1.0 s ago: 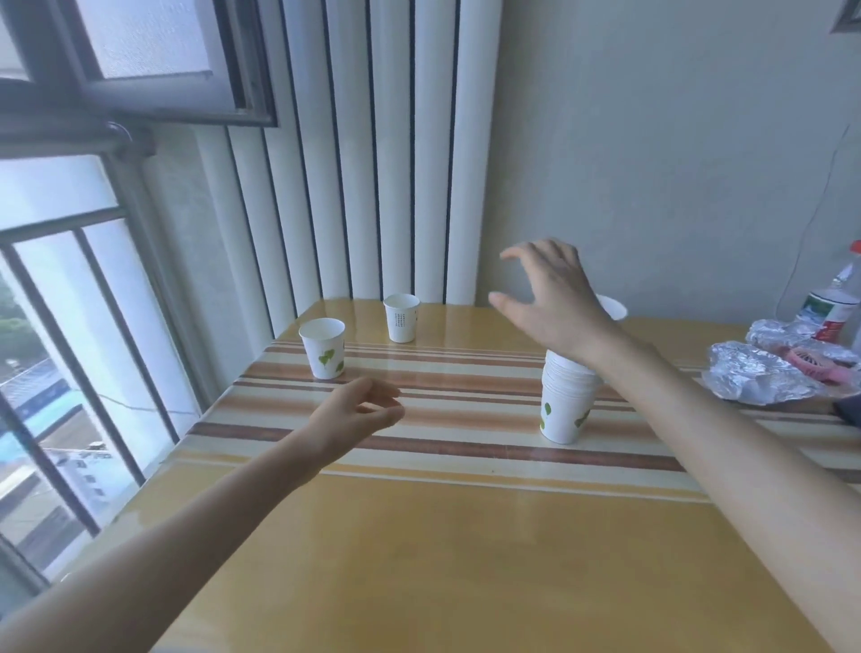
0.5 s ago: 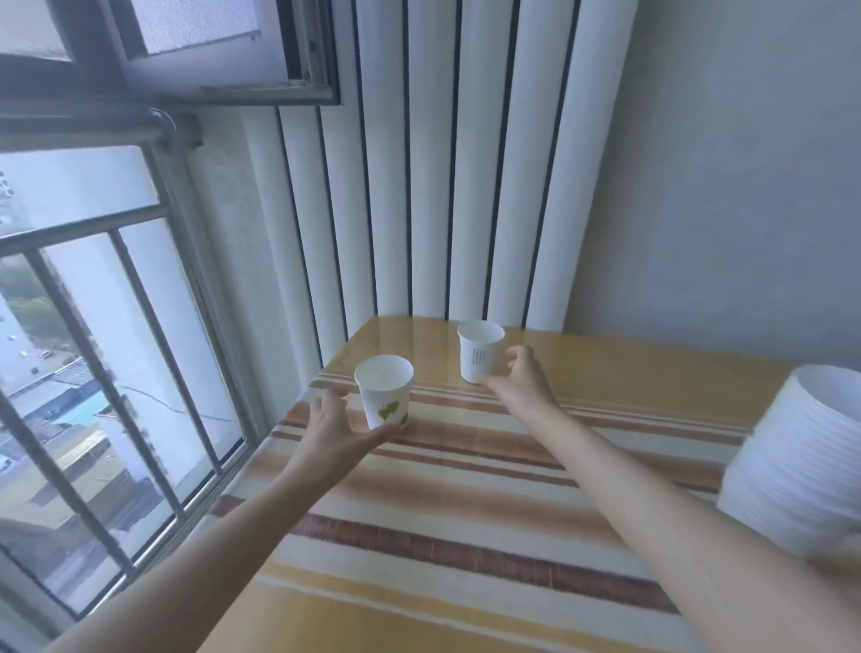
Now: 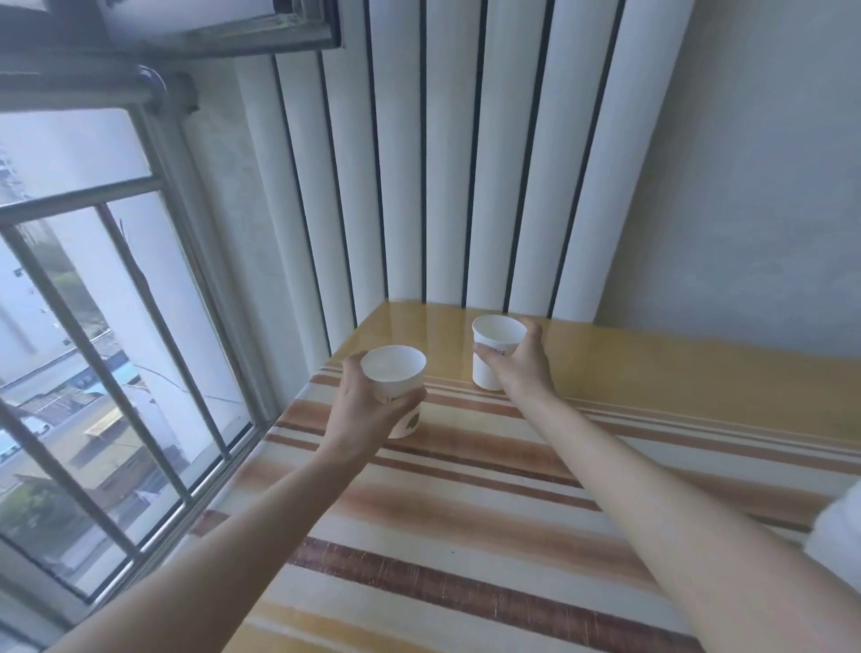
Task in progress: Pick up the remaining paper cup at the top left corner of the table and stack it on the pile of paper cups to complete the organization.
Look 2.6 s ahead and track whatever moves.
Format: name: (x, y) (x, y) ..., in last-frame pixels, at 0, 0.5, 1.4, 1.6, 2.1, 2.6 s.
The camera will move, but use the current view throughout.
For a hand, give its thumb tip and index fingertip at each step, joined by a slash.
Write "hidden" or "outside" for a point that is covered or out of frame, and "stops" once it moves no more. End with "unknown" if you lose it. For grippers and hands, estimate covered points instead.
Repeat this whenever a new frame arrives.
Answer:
white paper cup with green leaf print: (396, 389) (499, 402) outside outside outside outside
white paper cup with printed text: (495, 351) (644, 335) outside outside hidden hidden
left hand: (424, 388)/(374, 349) (558, 408)/(486, 345) outside outside outside outside
right hand: (476, 343)/(516, 318) (623, 321)/(699, 244) outside outside outside outside

